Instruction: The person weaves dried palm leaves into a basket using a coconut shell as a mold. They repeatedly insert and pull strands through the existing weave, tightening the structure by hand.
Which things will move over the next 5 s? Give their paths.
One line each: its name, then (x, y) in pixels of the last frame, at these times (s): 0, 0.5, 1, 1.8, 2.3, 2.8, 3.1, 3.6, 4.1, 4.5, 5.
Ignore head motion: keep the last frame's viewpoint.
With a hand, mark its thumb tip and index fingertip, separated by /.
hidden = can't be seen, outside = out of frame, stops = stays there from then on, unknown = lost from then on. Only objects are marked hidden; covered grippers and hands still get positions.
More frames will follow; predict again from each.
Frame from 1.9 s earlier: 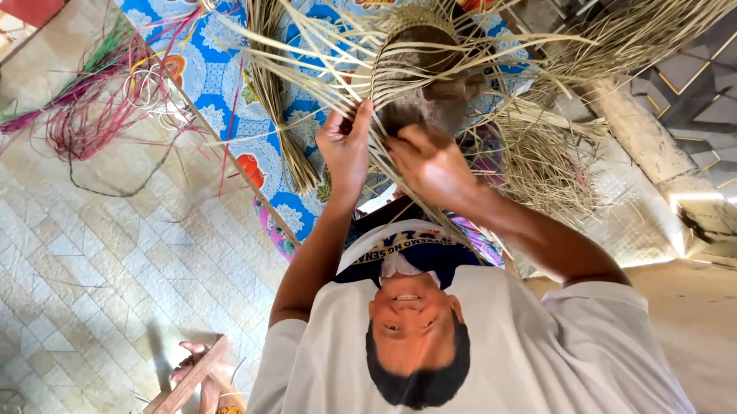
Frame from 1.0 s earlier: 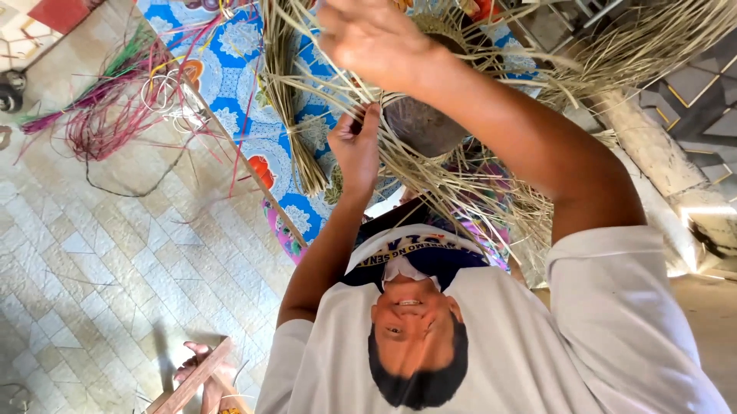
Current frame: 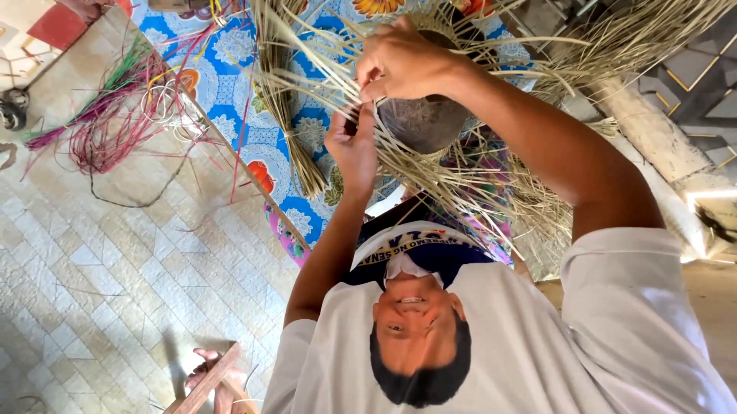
left hand: (368, 104)/(366, 127) (365, 99)/(358, 108) (371, 99)/(366, 103) (353, 127)/(356, 131) (353, 124)/(356, 129) (352, 124)/(357, 125) (353, 122)/(358, 126) (350, 119)/(350, 117) (360, 127)/(361, 118) (355, 119)/(355, 113) (357, 116)/(358, 111)
right hand: (362, 100)/(367, 96) (346, 134)/(352, 145) (329, 186)/(328, 192) (355, 165)/(356, 174) (378, 112)/(360, 114) (375, 134)/(353, 102) (353, 120)/(357, 113) (345, 121)/(352, 115) (362, 133)/(351, 128) (340, 107)/(344, 104) (361, 122)/(359, 115)

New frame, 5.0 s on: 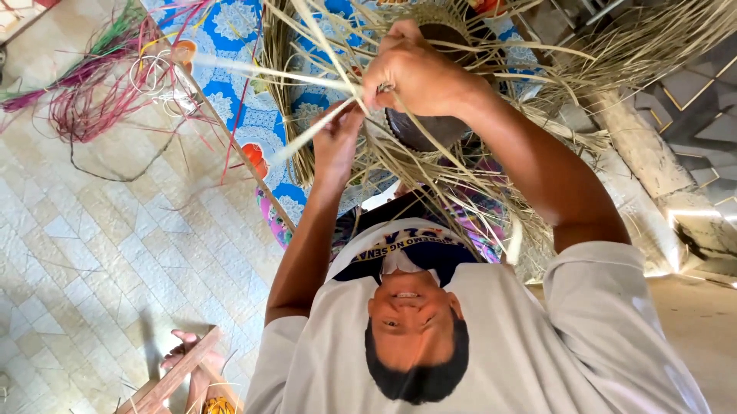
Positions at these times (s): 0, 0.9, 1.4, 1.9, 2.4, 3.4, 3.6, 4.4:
left hand: (366, 108)/(368, 102) (369, 103)/(371, 105) (372, 100)/(376, 95) (374, 97)/(375, 96) (374, 92)/(369, 101) stops
right hand: (370, 114)/(370, 106) (372, 107)/(371, 100) (354, 91)/(363, 79) (378, 83)/(378, 81) (353, 72)/(360, 69) (408, 99)/(410, 92) (410, 92)/(414, 86) (366, 23)/(352, 24)

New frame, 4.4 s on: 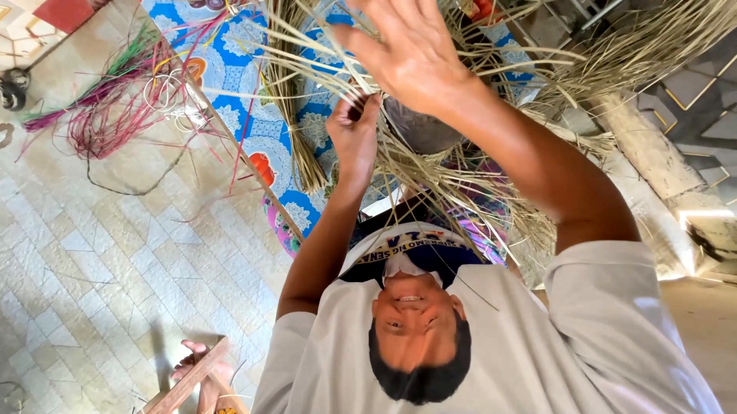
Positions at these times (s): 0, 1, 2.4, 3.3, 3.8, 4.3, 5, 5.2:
left hand: (376, 96)/(375, 112) (365, 95)/(363, 94) (358, 116)/(361, 117) (356, 115)/(360, 119) (354, 116)/(363, 117) (357, 110)/(363, 107) (359, 112)/(370, 115) (361, 112)/(366, 114)
right hand: (362, 32)/(349, 33) (347, 157)/(346, 165) (383, 151)/(362, 160) (374, 110)/(359, 79) (353, 111)/(358, 104) (352, 108)/(361, 106) (352, 106)/(358, 105) (343, 94)/(355, 85)

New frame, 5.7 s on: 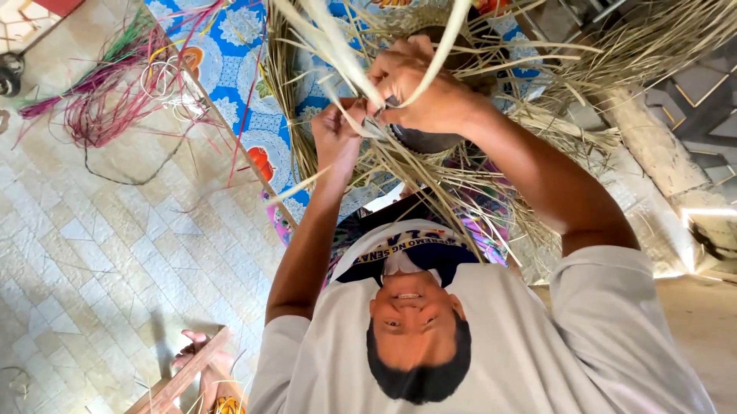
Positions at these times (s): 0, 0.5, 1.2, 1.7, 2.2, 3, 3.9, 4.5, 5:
left hand: (364, 105)/(372, 107) (368, 100)/(372, 106) (367, 97)/(370, 112) (369, 92)/(374, 98) (374, 91)/(371, 107) (375, 88)/(374, 92) (378, 85)/(375, 111) (381, 89)/(378, 101) (379, 88)/(372, 102)
right hand: (374, 126)/(374, 114) (353, 87)/(365, 77) (361, 78)/(361, 77) (371, 104)/(377, 95) (353, 65)/(365, 65) (373, 68)/(385, 69) (401, 68)/(394, 55) (383, 78)/(389, 79) (374, 82)/(386, 79)

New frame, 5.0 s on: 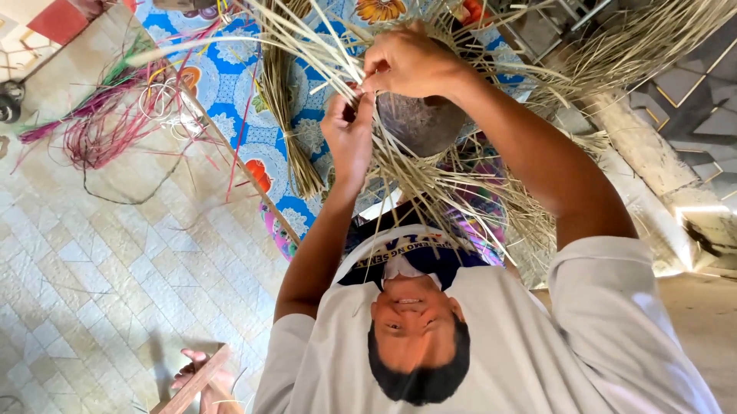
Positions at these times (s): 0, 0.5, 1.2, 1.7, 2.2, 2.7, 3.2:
left hand: (368, 95)/(362, 109) (363, 99)/(366, 99) (361, 104)/(354, 108) (350, 112)/(352, 113) stops
right hand: (363, 90)/(375, 87) (338, 157)/(333, 170) (350, 169)/(333, 174) (348, 169)/(333, 177) (386, 126)/(364, 100) (368, 111)/(342, 78) (345, 104)/(347, 101)

